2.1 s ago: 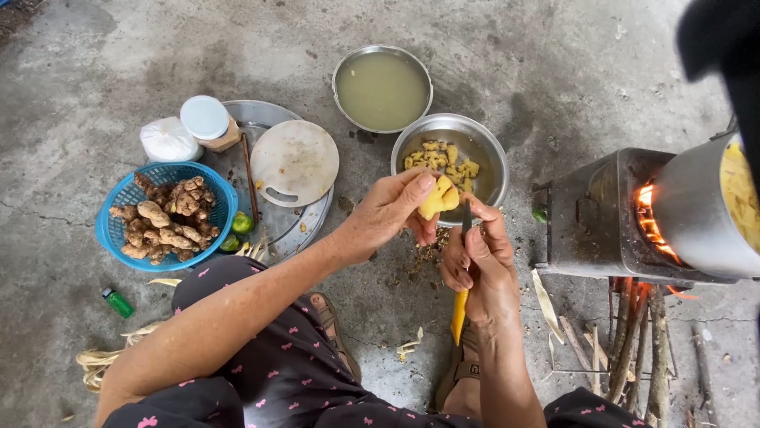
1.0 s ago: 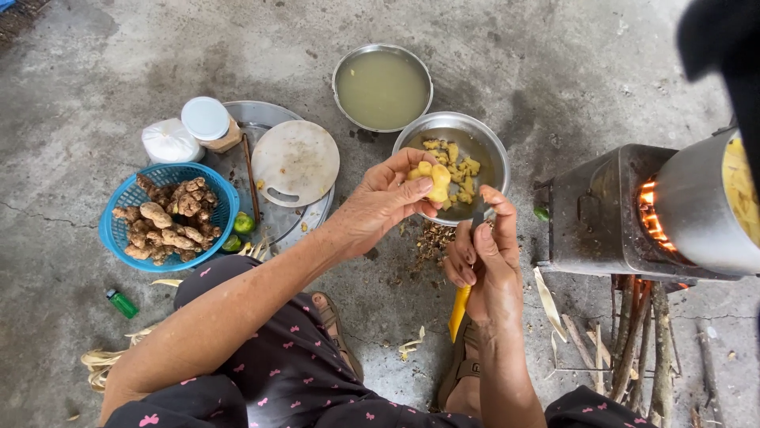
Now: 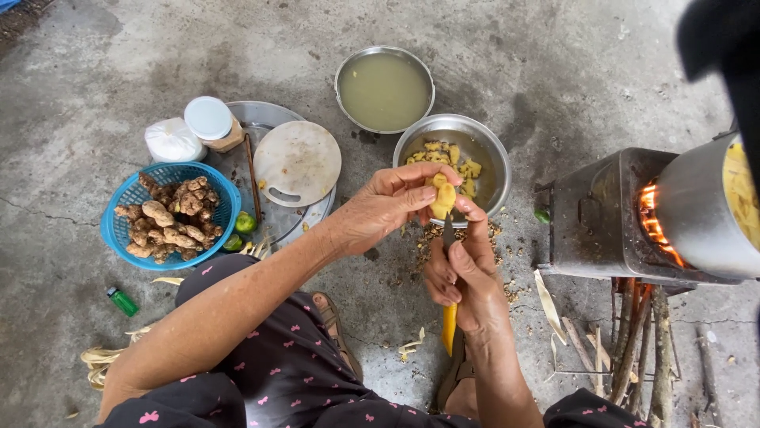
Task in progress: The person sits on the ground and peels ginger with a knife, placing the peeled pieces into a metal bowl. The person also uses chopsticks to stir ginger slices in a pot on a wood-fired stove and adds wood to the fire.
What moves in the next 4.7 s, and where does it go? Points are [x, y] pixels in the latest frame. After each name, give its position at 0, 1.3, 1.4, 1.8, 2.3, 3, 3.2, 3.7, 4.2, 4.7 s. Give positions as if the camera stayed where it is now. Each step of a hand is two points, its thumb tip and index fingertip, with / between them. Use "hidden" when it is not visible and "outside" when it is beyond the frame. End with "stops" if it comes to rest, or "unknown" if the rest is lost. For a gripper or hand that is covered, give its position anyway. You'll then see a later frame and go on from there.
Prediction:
yellow-handled knife: [450, 289] [453, 280] [448, 280] [456, 279] [458, 281] [461, 278] [444, 279] [451, 282] [439, 282] [446, 286]
knobby peeled ginger piece: [442, 196] [440, 189] [440, 193] [444, 197] [430, 189] [435, 205] [430, 202] [432, 204] [427, 205] [424, 206]
left hand: [437, 189]/[457, 170] [432, 187]/[433, 175] [436, 191]/[435, 178] [438, 194]/[436, 179] [424, 171]/[434, 170] [432, 177]/[454, 188] [424, 164]/[448, 191] [422, 169]/[446, 205] [425, 163]/[435, 222] [423, 161]/[437, 216]
right hand: [460, 242]/[452, 200] [461, 240]/[467, 198] [455, 241]/[464, 200] [469, 236]/[471, 194] [471, 233]/[459, 200] [470, 234]/[463, 193] [447, 240]/[450, 195] [465, 234]/[455, 197] [445, 241]/[447, 202] [450, 244]/[444, 201]

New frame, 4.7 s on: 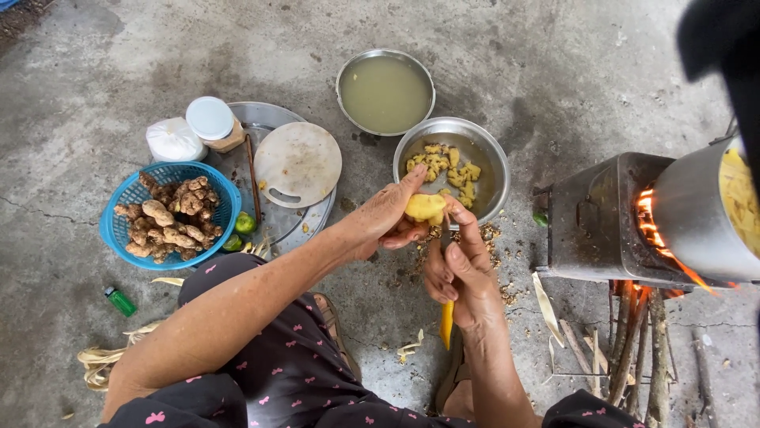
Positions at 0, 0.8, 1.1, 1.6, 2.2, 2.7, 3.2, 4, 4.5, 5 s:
yellow-handled knife: [448, 287] [492, 279] [470, 285] [475, 263] [479, 241] [457, 261] [471, 252] [467, 247] [454, 224] [476, 202]
knobby peeled ginger piece: [425, 207] [427, 173] hidden hidden hidden hidden hidden hidden hidden hidden
oblong yellow ginger piece: hidden hidden hidden hidden hidden [459, 187] [459, 186] [457, 183] [440, 227] [333, 138]
left hand: [425, 162]/[438, 217] [436, 184]/[428, 178] [438, 173]/[434, 172] [423, 202]/[425, 200] [425, 201]/[425, 204] [453, 190]/[461, 179] [438, 172]/[441, 172] [456, 183]/[456, 176] [460, 254]/[457, 222] [332, 153]/[338, 130]
right hand: [451, 245]/[446, 202] [514, 241]/[518, 237] [487, 251]/[491, 248] [444, 249]/[454, 242] [446, 226]/[448, 229] [440, 220]/[445, 218] [468, 217]/[474, 207] [476, 206]/[482, 184] [483, 181]/[485, 162] [505, 166]/[502, 161]

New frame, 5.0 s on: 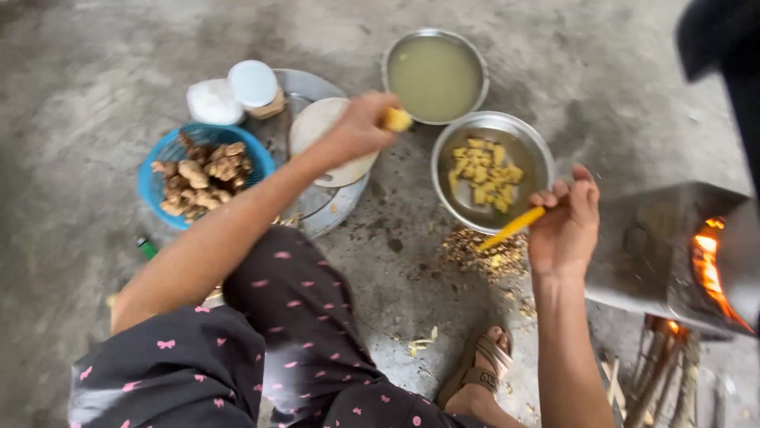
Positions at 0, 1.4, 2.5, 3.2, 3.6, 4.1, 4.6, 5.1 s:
yellow-handled knife: [540, 212] [491, 242] outside outside outside outside outside outside
oblong yellow ginger piece: [395, 119] [330, 167] [664, 257] [657, 242] [657, 234] [623, 254] [543, 194] [456, 183]
pair of wooden chopsticks: hidden [355, 117] outside outside outside outside outside outside
left hand: [391, 135]/[402, 111] [338, 172]/[337, 154] [694, 304]/[705, 275] [713, 279]/[726, 277] [710, 276]/[713, 277] [659, 290]/[660, 289] [586, 221]/[597, 200] [488, 195]/[492, 193]
right hand: [583, 179]/[580, 173] [479, 201]/[474, 191] outside [745, 317]/[721, 322] [683, 336]/[722, 304] outside outside outside

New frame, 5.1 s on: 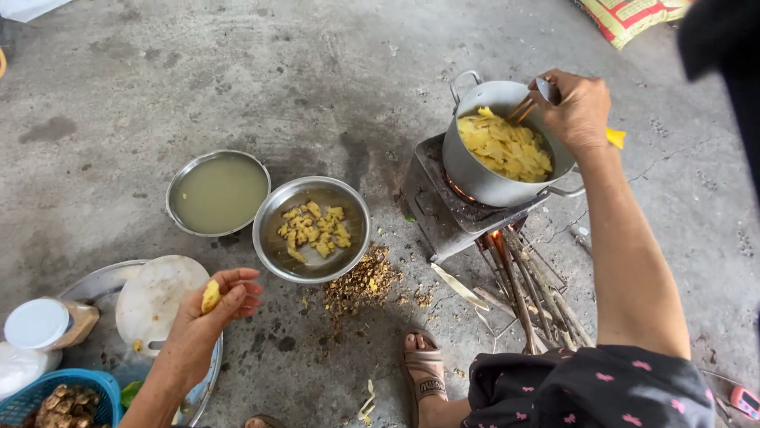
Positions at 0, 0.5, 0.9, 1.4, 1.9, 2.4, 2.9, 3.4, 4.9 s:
yellow-handled knife: [579, 114] [564, 96] [594, 89] [583, 114] [602, 104] [598, 113] [585, 95] [545, 107] [606, 108]
oblong yellow ginger piece: [210, 296] [225, 302] [231, 304] [237, 303] [237, 306] [240, 302] [244, 304] [249, 303] [253, 302]
pair of wooden chopsticks: [528, 105] [512, 109] [548, 115] [543, 125] [553, 131] [560, 129] [533, 117] [496, 123] [559, 130]
left hand: [242, 285]/[256, 276] [252, 292]/[266, 285] [259, 296]/[273, 288] [265, 294]/[278, 288] [265, 299]/[277, 291] [268, 294]/[280, 288] [271, 296]/[284, 291] [275, 296]/[288, 291] [279, 294]/[291, 290]
right hand: [533, 88]/[537, 87] [529, 90]/[532, 101] [574, 74]/[585, 95] [559, 91]/[568, 106] [583, 87]/[588, 107] [581, 92]/[592, 113] [561, 83]/[553, 88] [513, 102]/[512, 102] [588, 94]/[595, 118]

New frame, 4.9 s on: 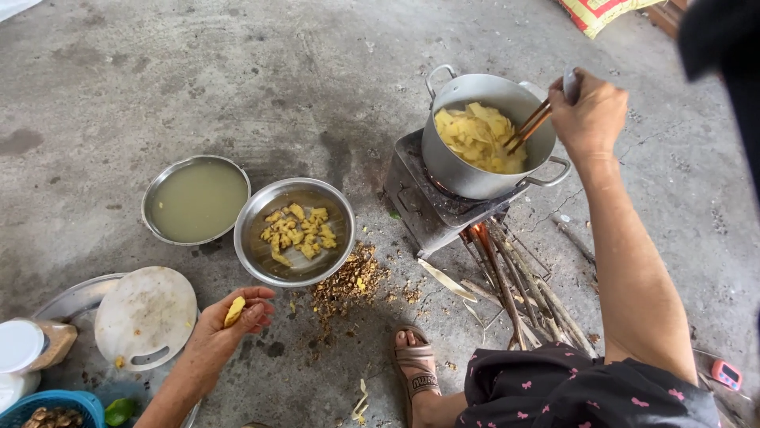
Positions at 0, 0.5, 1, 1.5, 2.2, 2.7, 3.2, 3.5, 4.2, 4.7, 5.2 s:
yellow-handled knife: [578, 97] [573, 107] [590, 103] [593, 111] [376, 298] [564, 325] [544, 346] [544, 331] [546, 329] [542, 323] [535, 317]
oblong yellow ginger piece: [234, 311] [232, 312] [235, 308] [237, 309] [255, 303] [216, 285] [220, 288] [218, 289] [225, 289] stops
pair of wooden chopsticks: [534, 121] [525, 97] [536, 93] [544, 79] [262, 268] [215, 250] [218, 254] [217, 256] [224, 257] stops
bunch of firewood sticks: [499, 275] [499, 275] [499, 275] [499, 275] [499, 275] [499, 275] [496, 271] [495, 265] [492, 260] [492, 257] [489, 255]
left hand: [260, 301]/[273, 297] [260, 303]/[271, 298] [262, 300]/[275, 296] [264, 300]/[277, 296] [282, 301]/[293, 295] [245, 271]/[256, 271] [247, 273]/[259, 274] [246, 275]/[257, 275] [252, 276]/[263, 276] stops
right hand: [560, 85]/[568, 108] [542, 79]/[542, 77] [561, 72]/[557, 70] [557, 72]/[561, 70] [318, 329]/[283, 349] [530, 295]/[539, 296] [508, 313]/[523, 312] [507, 298]/[521, 297] [492, 293]/[517, 284] [492, 292]/[512, 289] [490, 288]/[505, 291]

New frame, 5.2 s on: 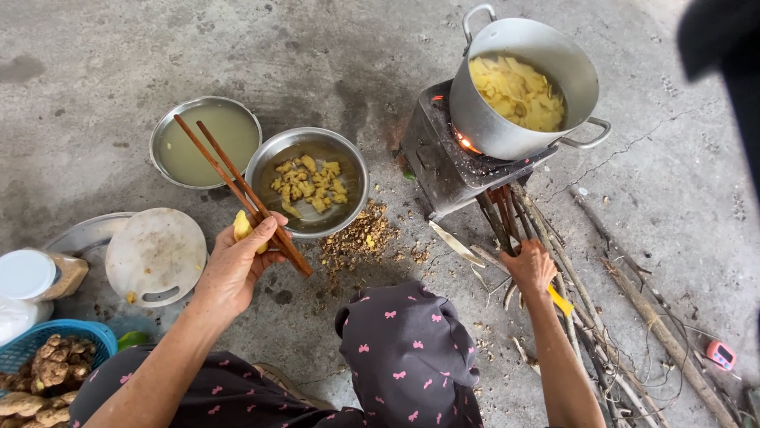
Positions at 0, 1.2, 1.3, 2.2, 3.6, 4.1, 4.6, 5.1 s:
yellow-handled knife: [545, 285] [543, 262] [550, 276] hidden [590, 289] [576, 287] [559, 289] [557, 286]
long thin wooden stick: hidden hidden hidden [585, 280] [566, 251] stops
right hand: [502, 254]/[517, 258] [494, 228]/[515, 221] [497, 238]/[519, 232] [449, 366]/[421, 318] [551, 250]/[562, 253] [539, 248]/[548, 249] [530, 250]/[543, 252] [529, 251]/[537, 257]

